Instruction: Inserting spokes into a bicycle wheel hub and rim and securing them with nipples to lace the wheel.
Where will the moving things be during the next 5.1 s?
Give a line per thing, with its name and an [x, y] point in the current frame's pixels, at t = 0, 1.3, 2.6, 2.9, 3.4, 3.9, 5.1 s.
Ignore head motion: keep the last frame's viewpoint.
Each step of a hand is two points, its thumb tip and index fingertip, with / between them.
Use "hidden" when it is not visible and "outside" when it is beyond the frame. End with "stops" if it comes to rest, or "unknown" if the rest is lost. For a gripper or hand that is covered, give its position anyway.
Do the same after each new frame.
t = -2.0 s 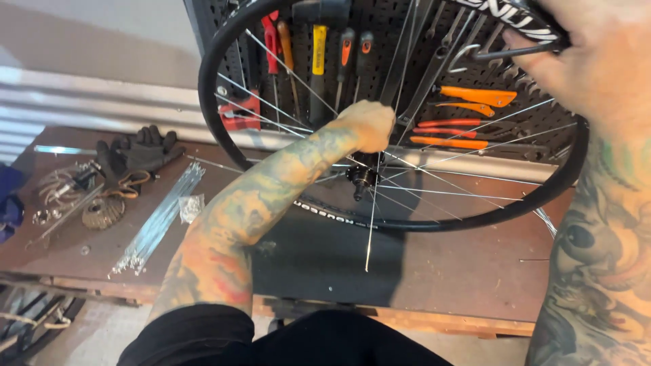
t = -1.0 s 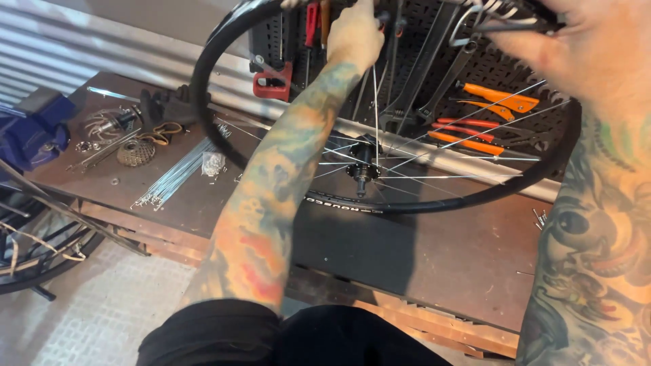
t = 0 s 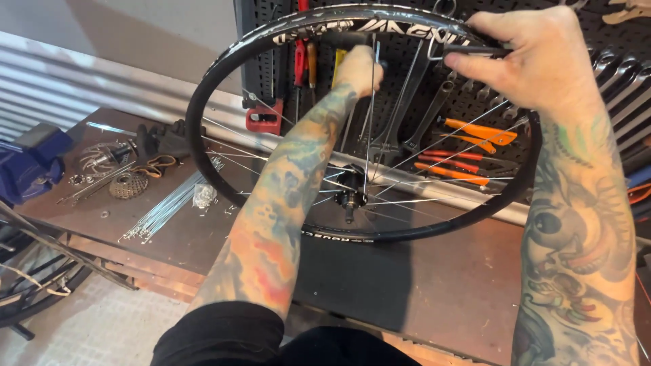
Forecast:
black bicycle wheel: [351, 187] [363, 182] [369, 185] [371, 182] [376, 180] [380, 180] hidden
black nipple driver with metal loop: [470, 50] hidden [502, 41] [506, 34] [519, 40] [434, 129] hidden
left hand: [372, 74]/[378, 76] [356, 55]/[362, 42] [325, 66]/[319, 44] [328, 62]/[318, 41] [335, 59]/[327, 56] [358, 52]/[345, 57] [223, 215]/[224, 216]

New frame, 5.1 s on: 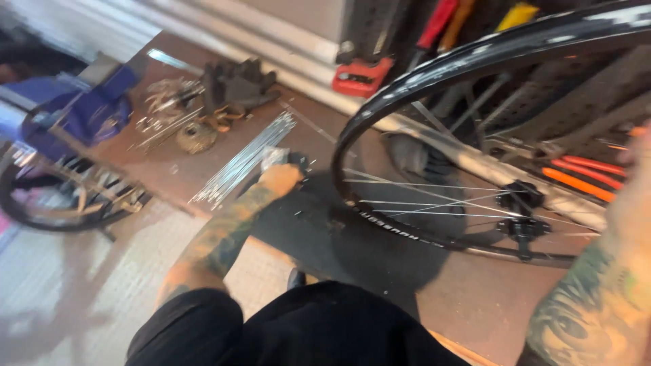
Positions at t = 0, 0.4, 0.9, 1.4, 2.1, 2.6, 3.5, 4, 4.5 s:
black bicycle wheel: hidden [537, 222] [537, 244] [565, 263] [572, 278] [576, 279] [580, 280] [581, 277] [587, 272]
left hand: [296, 184]/[296, 183] [292, 180]/[296, 179] [595, 164]/[597, 155] outside outside outside outside outside outside

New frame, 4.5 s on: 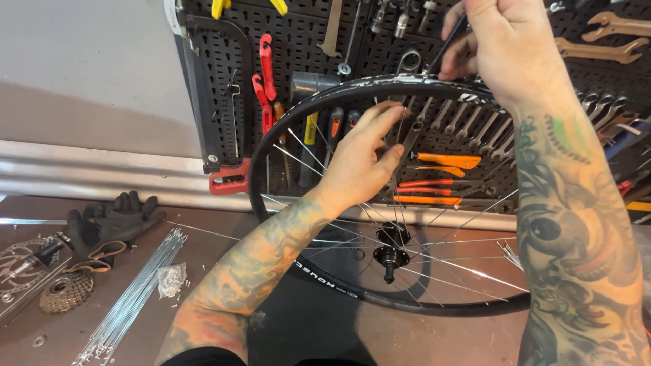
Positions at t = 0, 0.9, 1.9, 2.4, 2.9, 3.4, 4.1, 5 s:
black nipple driver with metal loop: [455, 33] [426, 50] [420, 50] [423, 20] [416, 16] [415, 19] [422, 16] [424, 11]
left hand: [397, 148]/[408, 111] [402, 142]/[410, 107] [409, 136]/[411, 96] [415, 129]/[417, 102] [413, 129]/[416, 104] stops
right hand: outside/[455, 15] [426, 19]/[421, 45] [408, 23]/[413, 43] [410, 33]/[410, 35] [407, 32]/[400, 30] [397, 42]/[407, 38] [395, 40]/[415, 32] [393, 41]/[415, 36]

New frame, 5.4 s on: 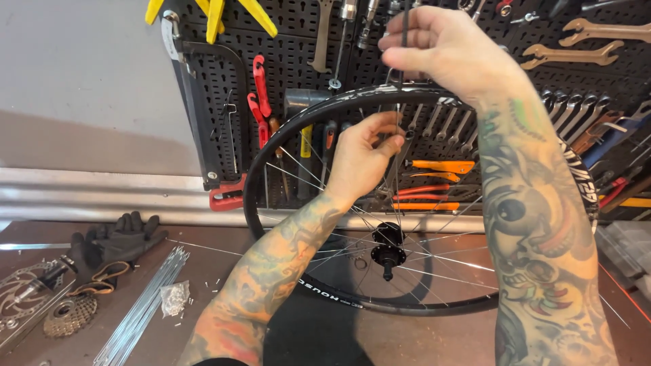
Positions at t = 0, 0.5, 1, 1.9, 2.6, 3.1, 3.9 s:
black nipple driver with metal loop: [405, 30] [408, 29] [386, 34] [381, 36] [362, 60] [381, 181] [404, 327]
left hand: [401, 137]/[402, 117] [401, 137]/[401, 115] [390, 136]/[390, 114] [386, 106]/[392, 109] [373, 108]/[377, 108] [369, 116]/[379, 116] [353, 137]/[355, 129]
right hand: [385, 56]/[391, 44] [384, 48]/[401, 52] [373, 50]/[371, 32] [367, 50]/[378, 49] [373, 41]/[369, 48] unknown

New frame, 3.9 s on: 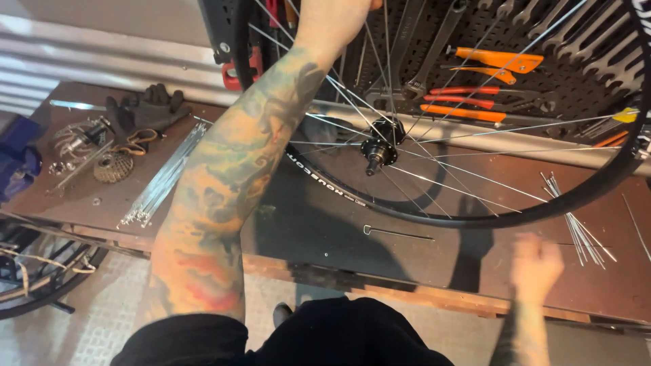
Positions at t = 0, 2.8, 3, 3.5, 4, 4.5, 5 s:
black bicycle wheel: [381, 142] [399, 148] [398, 148] [399, 144] [387, 141] [396, 149] [386, 145]
left hand: outside [248, 138]/[241, 132] [247, 135]/[245, 130] [248, 133]/[247, 128] [224, 95]/[219, 88] [229, 91]/[224, 83] [223, 43]/[220, 35]
right hand: [524, 238]/[518, 237] [615, 122]/[611, 128] [617, 115]/[613, 130] [618, 107]/[609, 129] [562, 142]/[562, 141] [642, 108]/[619, 109] [609, 123]/[642, 102]

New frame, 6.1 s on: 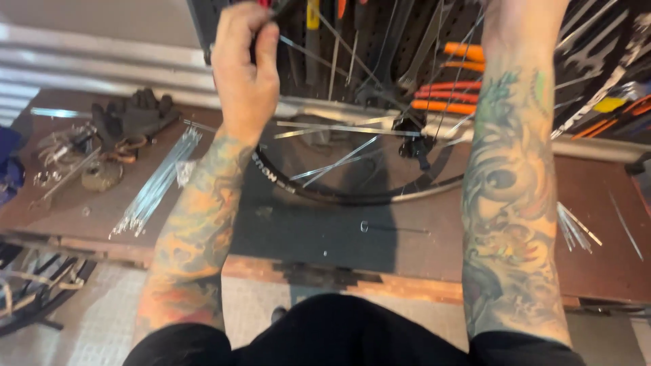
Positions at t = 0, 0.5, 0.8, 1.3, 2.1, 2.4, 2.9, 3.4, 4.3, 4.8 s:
black bicycle wheel: [414, 137] [419, 139] [414, 142] [424, 142] [425, 143] [426, 144] [424, 145] [416, 149] [376, 140] [369, 145]
left hand: [265, 25]/[270, 19] [294, 28]/outside outside outside outside outside outside outside outside outside
right hand: outside outside outside outside outside outside outside outside outside outside/[524, 10]

